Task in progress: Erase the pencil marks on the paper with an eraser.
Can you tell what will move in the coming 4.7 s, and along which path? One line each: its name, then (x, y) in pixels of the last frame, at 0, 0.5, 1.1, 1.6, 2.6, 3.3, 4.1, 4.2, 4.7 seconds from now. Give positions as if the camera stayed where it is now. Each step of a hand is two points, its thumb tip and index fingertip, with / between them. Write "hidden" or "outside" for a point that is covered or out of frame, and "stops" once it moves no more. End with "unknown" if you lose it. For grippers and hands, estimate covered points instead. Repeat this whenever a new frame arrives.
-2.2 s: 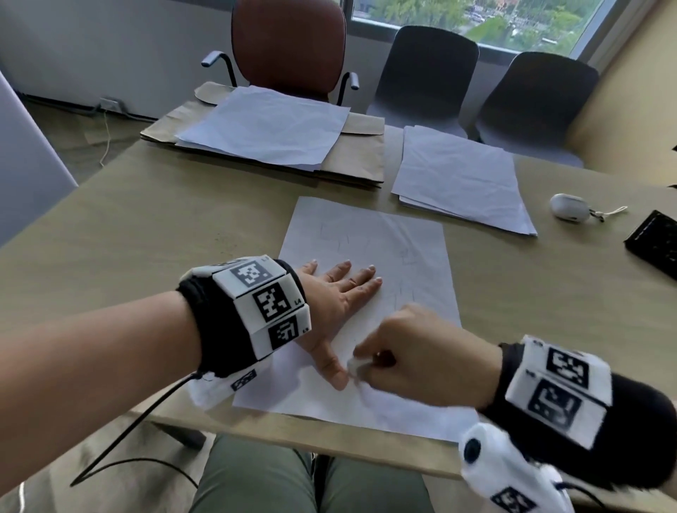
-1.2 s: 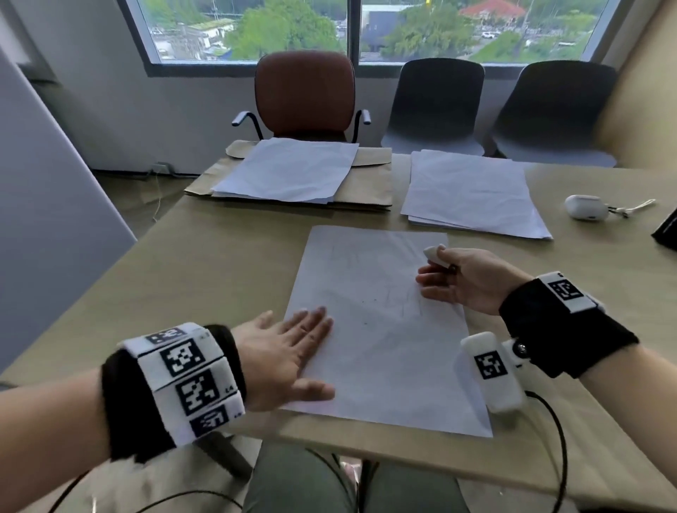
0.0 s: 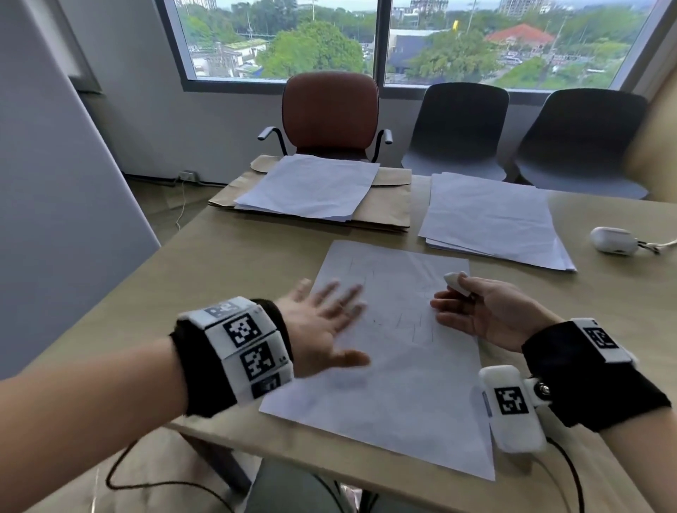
small white eraser: (456, 283) (456, 284) (457, 283) (449, 284) (374, 322) (370, 307) (419, 302) (414, 308) (406, 329)
left hand: (367, 359)/(361, 297) (372, 354)/(337, 286) (376, 327)/(363, 268) (345, 332)/(369, 260) (349, 357)/(383, 275) (351, 359)/(384, 277) (388, 359)/(411, 277) stops
right hand: (455, 272)/(442, 281) (456, 272)/(442, 281) (456, 272)/(440, 282) (448, 274)/(437, 282) (371, 318)/(377, 333) (366, 302)/(366, 310) (417, 301)/(417, 308) (414, 306)/(418, 320) (400, 327)/(398, 335)

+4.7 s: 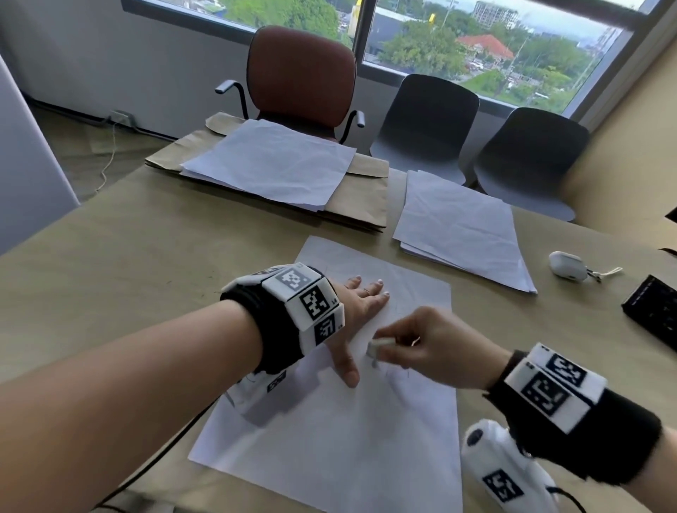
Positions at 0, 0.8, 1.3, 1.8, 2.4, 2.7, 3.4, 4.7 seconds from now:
small white eraser: (378, 348) (374, 369) (382, 354) (407, 345) (384, 360) (365, 360) (392, 349) (404, 341)
left hand: (353, 380)/(385, 285) (353, 385)/(387, 288) (353, 385)/(387, 288) (356, 390)/(389, 289) (356, 390)/(387, 289) (355, 390)/(386, 288) (371, 387)/(392, 300) (363, 394)/(392, 302)
right hand: (373, 346)/(368, 353) (367, 366)/(368, 371) (381, 341)/(391, 353) (401, 336)/(436, 359) (381, 353)/(415, 374) (364, 357)/(393, 377) (384, 350)/(378, 345) (397, 335)/(395, 331)

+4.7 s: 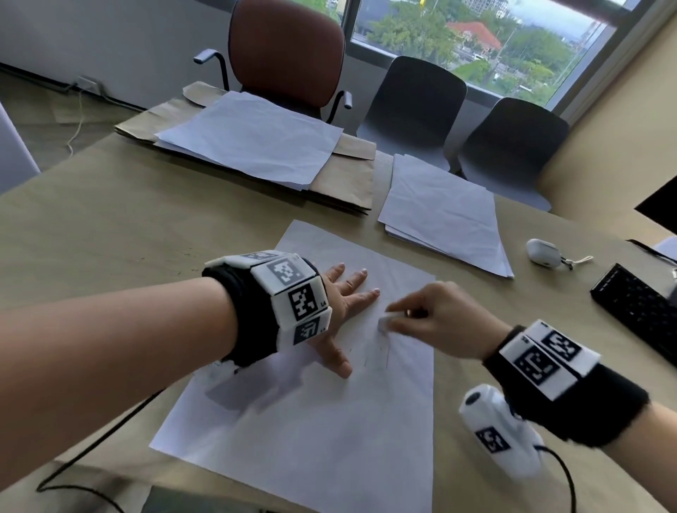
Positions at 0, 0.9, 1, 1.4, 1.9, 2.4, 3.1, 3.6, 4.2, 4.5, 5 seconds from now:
small white eraser: (386, 322) (386, 318) (371, 361) (366, 372) (369, 366) (400, 371) (392, 324) (393, 340) (395, 338) (379, 380) (396, 319)
left hand: (345, 374)/(376, 284) (348, 380)/(375, 281) (347, 381)/(375, 281) (347, 382)/(376, 280) (345, 386)/(373, 281) (344, 386)/(375, 280) (371, 393)/(397, 295) (368, 395)/(397, 291) stops
right hand: (380, 316)/(378, 312) (379, 313)/(376, 309) (365, 359)/(365, 366) (356, 372)/(365, 386) (371, 358)/(388, 384) (399, 361)/(437, 375) (387, 323)/(385, 331) (387, 338)/(406, 353) (389, 334)/(402, 344) (373, 379)/(394, 393) (392, 321)/(407, 338)

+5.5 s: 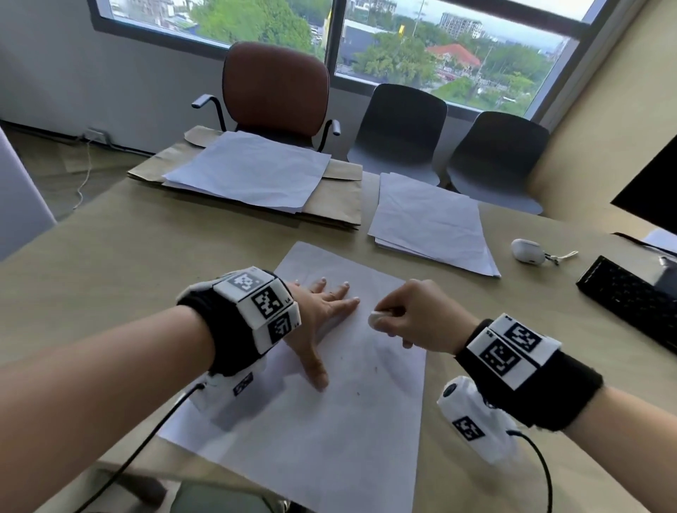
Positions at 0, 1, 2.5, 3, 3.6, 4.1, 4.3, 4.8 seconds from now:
small white eraser: (377, 318) (342, 345) (334, 309) (405, 314) (396, 288) (382, 310) (385, 281) (388, 296)
left hand: (323, 387)/(358, 293) (327, 384)/(357, 295) (288, 286)/(338, 286) (351, 327)/(369, 260) (360, 341)/(379, 276) (362, 350)/(376, 273) stops
right hand: (375, 313)/(386, 331) (343, 336)/(352, 357) (333, 295)/(309, 308) (402, 301)/(397, 317) (391, 285)/(388, 294) (375, 310)/(381, 321) (381, 276)/(382, 281) (386, 295)/(377, 297)

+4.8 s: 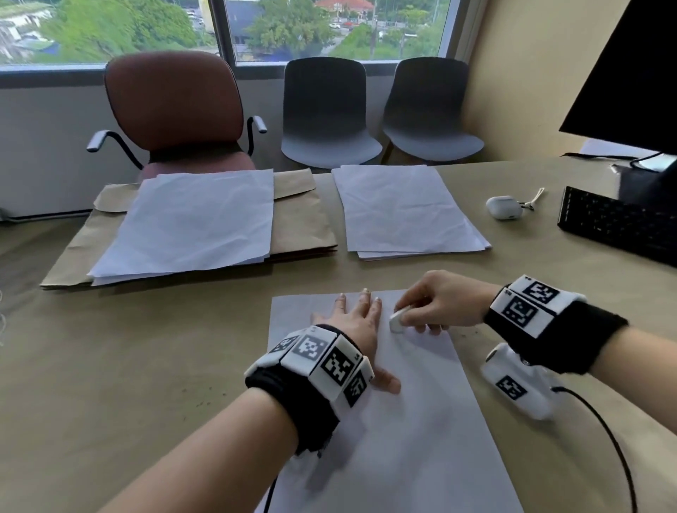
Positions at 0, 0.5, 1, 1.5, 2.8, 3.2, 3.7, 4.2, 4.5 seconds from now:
small white eraser: (399, 320) (409, 357) (400, 344) (402, 312) (402, 311) (401, 311) (412, 340) (425, 356) (418, 340)
left hand: (396, 390)/(377, 294) (401, 382)/(378, 293) (400, 386)/(382, 293) (399, 388)/(381, 293) (414, 383)/(388, 291) stops
right hand: (396, 320)/(388, 326) (404, 357)/(398, 365) (395, 338)/(396, 343) (394, 308)/(391, 309) (395, 311)/(393, 312) (395, 311)/(396, 314) (408, 346)/(399, 339) (422, 359)/(409, 347) (413, 347)/(404, 336)

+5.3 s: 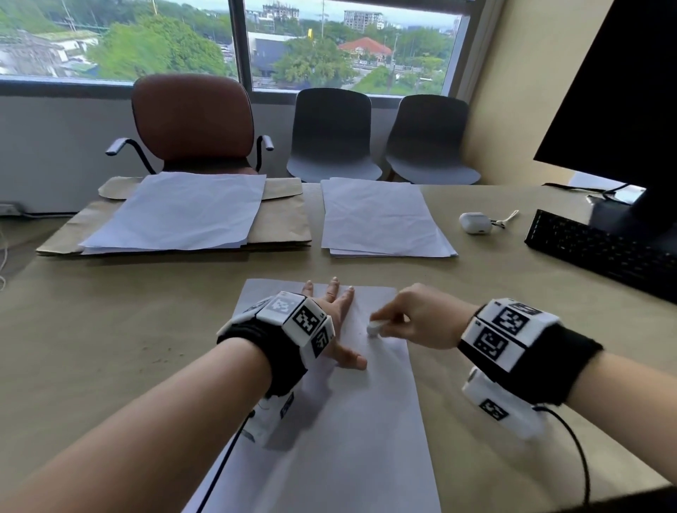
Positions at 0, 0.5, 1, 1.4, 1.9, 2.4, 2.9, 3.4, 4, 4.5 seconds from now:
small white eraser: (377, 328) (351, 299) (343, 336) (342, 340) (357, 344) (376, 341) (324, 311) (324, 301) (440, 288) (365, 278)
left hand: (364, 367)/(350, 286) (342, 361)/(345, 283) (343, 361)/(341, 281) (342, 363)/(340, 282) (342, 365)/(339, 282) (342, 364)/(341, 283) (270, 377)/(285, 287) (271, 379)/(283, 289) (272, 380)/(284, 290) (275, 375)/(277, 287)
right hand: (370, 330)/(363, 320) (344, 299)/(350, 309) (336, 334)/(343, 341) (337, 338)/(344, 345) (347, 346)/(349, 348) (365, 339)/(374, 344) (324, 302)/(321, 319) (326, 295)/(321, 310) (432, 289)/(424, 297) (360, 271)/(356, 288)

